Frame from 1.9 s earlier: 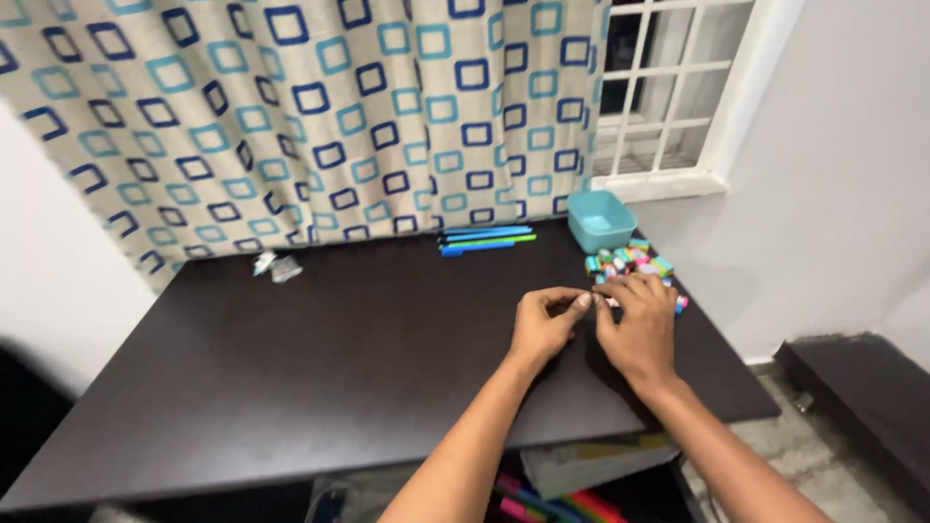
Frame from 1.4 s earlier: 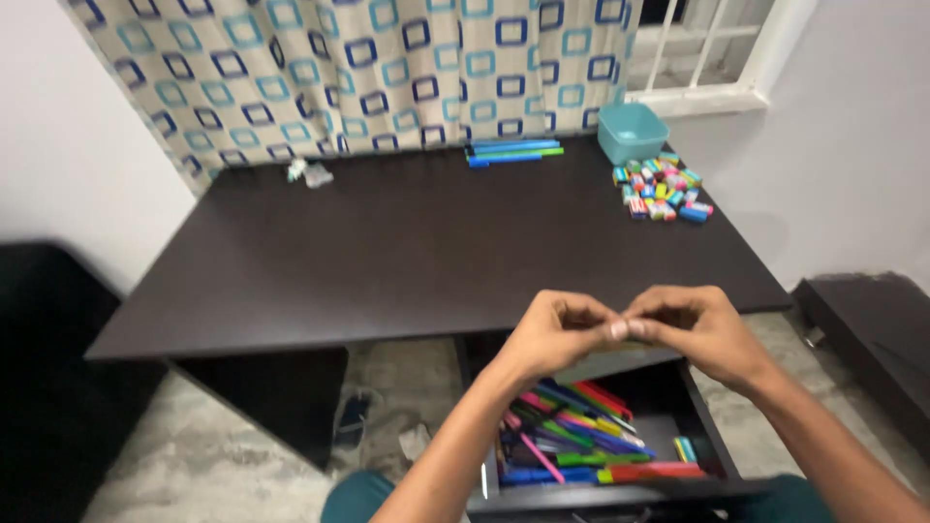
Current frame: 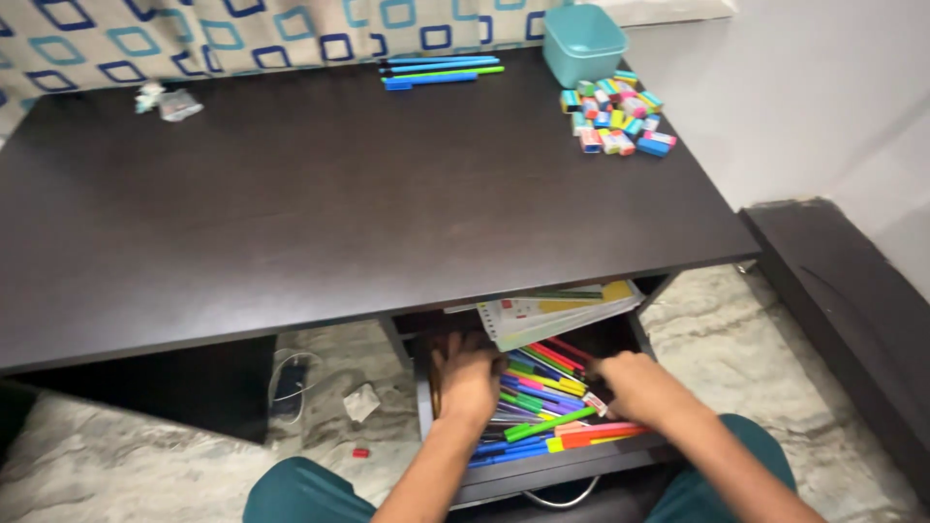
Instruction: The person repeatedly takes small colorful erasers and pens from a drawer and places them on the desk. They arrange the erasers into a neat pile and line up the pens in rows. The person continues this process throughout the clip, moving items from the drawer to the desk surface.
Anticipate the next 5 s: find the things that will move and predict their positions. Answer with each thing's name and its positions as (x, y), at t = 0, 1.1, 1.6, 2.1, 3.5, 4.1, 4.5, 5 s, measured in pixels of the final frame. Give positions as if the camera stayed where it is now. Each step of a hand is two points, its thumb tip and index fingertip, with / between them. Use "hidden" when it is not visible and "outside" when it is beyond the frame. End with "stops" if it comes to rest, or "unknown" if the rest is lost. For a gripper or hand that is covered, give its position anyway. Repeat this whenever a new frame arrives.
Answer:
lime green pen: (552, 423) (561, 396) (554, 386) (527, 274) (430, 97) stops
left hand: (499, 369)/(501, 361) (538, 424)/(530, 388) (532, 406)/(536, 365) (479, 286)/(479, 271) (393, 96)/(374, 83) (480, 184)/(479, 183) (559, 285)/(557, 276) (491, 368)/(477, 342)
right hand: (611, 411)/(591, 374) (590, 382)/(586, 371) (585, 386)/(581, 373) (586, 281)/(580, 272) (475, 101)/(486, 91) (486, 202)/(482, 197) (568, 289)/(564, 279) (589, 374)/(587, 342)

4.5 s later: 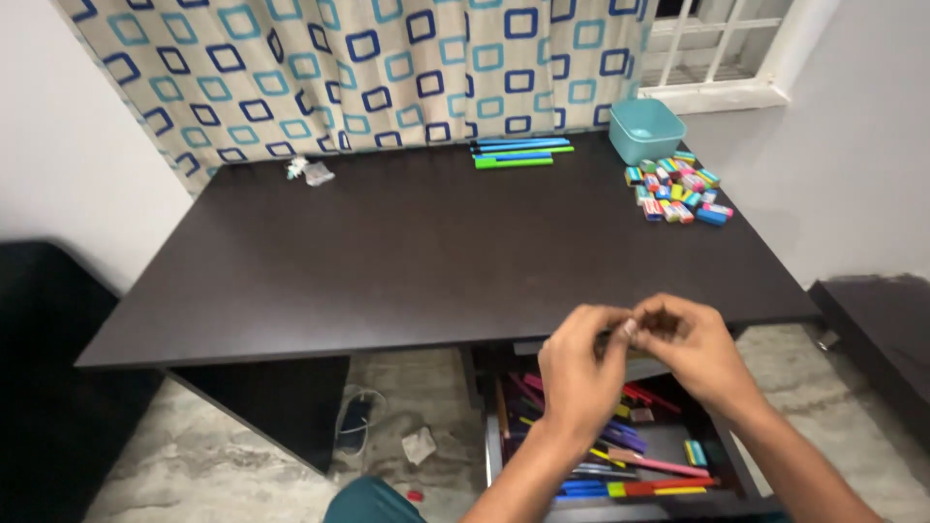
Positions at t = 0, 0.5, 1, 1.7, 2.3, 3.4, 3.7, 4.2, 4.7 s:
light blue pen with pink cap: hidden hidden hidden (572, 405) (577, 406) (536, 231) (521, 203) (522, 170) (521, 170)
left hand: (629, 326)/(626, 319) (554, 409)/(541, 384) (544, 413)/(530, 373) (546, 425)/(549, 393) (561, 413)/(557, 394) (506, 231)/(488, 218) (493, 208)/(476, 204) (485, 183)/(478, 171) (489, 183)/(478, 175)
right hand: (633, 335)/(629, 326) (650, 428)/(648, 395) (592, 395)/(587, 378) (608, 412)/(592, 396) (627, 412)/(607, 392) (582, 241)/(580, 228) (567, 208)/(566, 200) (562, 171)/(565, 163) (562, 171)/(568, 163)

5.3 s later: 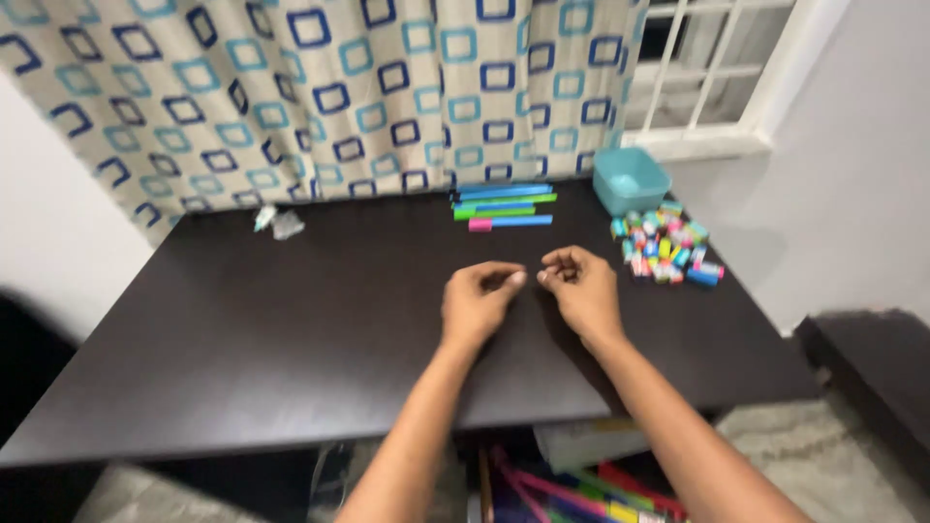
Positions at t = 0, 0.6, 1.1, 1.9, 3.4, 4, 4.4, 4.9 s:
dark blue pen: hidden hidden hidden hidden (591, 465) (521, 289) (508, 245) (498, 236)
left hand: (523, 270)/(519, 262) (611, 476)/(612, 467) (573, 481)/(563, 450) (549, 463)/(549, 447) (565, 470)/(556, 459) (482, 286)/(472, 270) (464, 241)/(456, 232) (459, 225)/(452, 223)
right hand: (543, 269)/(546, 258) (626, 456)/(617, 445) (631, 479)/(624, 439) (577, 475)/(571, 455) (638, 485)/(626, 462) (560, 297)/(558, 283) (538, 242)/(535, 232) (527, 231)/(533, 220)

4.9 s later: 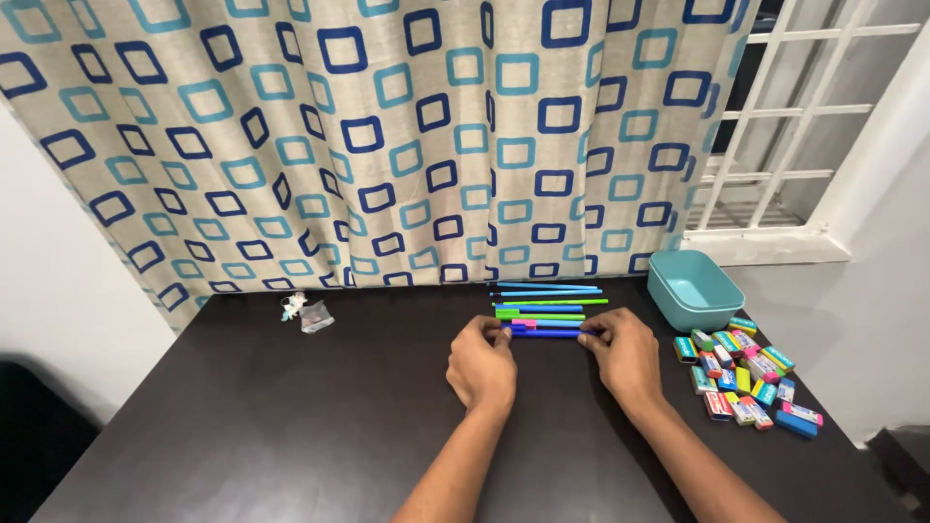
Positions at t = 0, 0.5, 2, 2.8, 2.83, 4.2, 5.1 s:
darker green pen: hidden hidden hidden hidden hidden outside (587, 395)
left hand: (505, 329)/(498, 325) (511, 331)/(497, 335) outside outside outside outside (551, 395)/(541, 379)
right hand: (580, 338)/(588, 325) (581, 339)/(595, 326) outside outside outside outside (623, 419)/(622, 395)

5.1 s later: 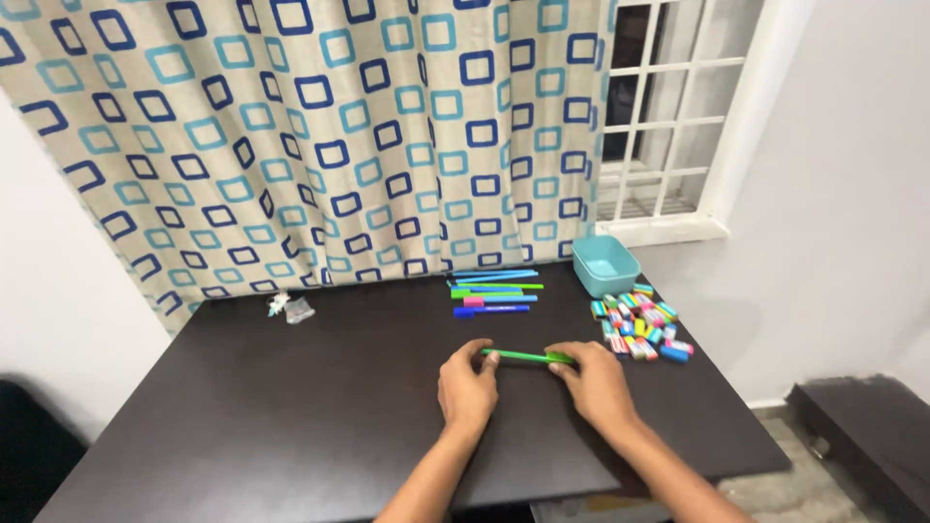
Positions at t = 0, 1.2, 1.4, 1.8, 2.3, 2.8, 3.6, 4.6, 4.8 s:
darker green pen: (526, 356) (487, 284) stops
pink pen: hidden hidden hidden hidden outside outside outside (576, 476) (549, 405)
left hand: (494, 353)/(487, 343) (475, 285)/(454, 270) (470, 281)/(454, 273) (496, 314)/(491, 307) (599, 469)/(599, 455) outside outside (544, 467)/(546, 468) (519, 403)/(515, 395)
right hand: (551, 367)/(550, 349) (514, 279)/(510, 271) (516, 273)/(515, 265) (514, 307)/(510, 296) (611, 457)/(604, 444) outside outside (625, 489)/(623, 464) (584, 410)/(587, 396)

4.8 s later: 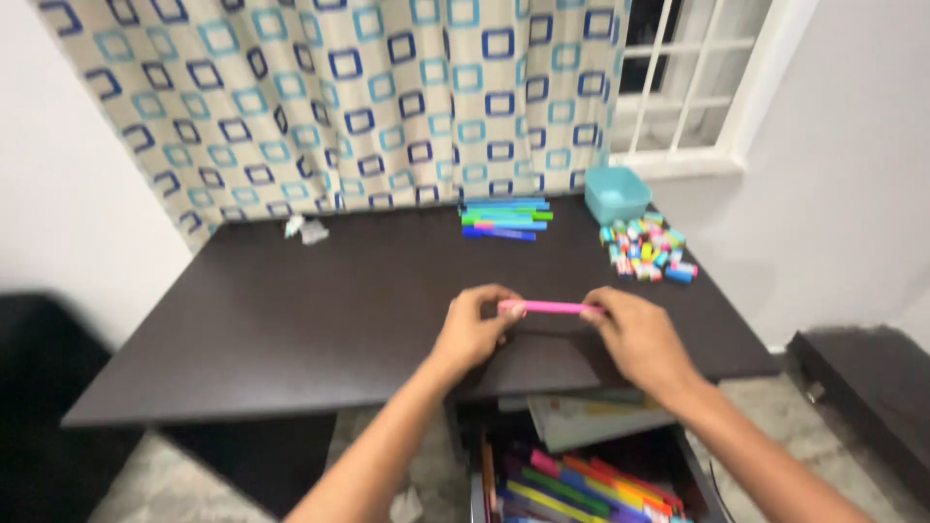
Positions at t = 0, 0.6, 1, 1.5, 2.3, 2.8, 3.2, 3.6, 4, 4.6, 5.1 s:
pink pen: (551, 307) (496, 222) (495, 196) (493, 200) (502, 199) stops
left hand: (523, 308)/(519, 303) (466, 231)/(459, 219) (457, 213)/(450, 204) (463, 216)/(454, 208) (489, 236)/(490, 234) (576, 349)/(581, 347) (598, 485)/(602, 470) (548, 481)/(541, 437) (536, 459)/(545, 439) (537, 461)/(550, 450) (549, 457)/(551, 445)
right hand: (584, 314)/(588, 302) (530, 228)/(532, 224) (526, 206)/(528, 202) (522, 200)/(524, 195) (508, 250)/(510, 247) (590, 372)/(586, 372) (639, 477)/(630, 465) (618, 499)/(611, 453) (610, 485)/(599, 456) (616, 470)/(602, 450) (598, 475)/(589, 454)

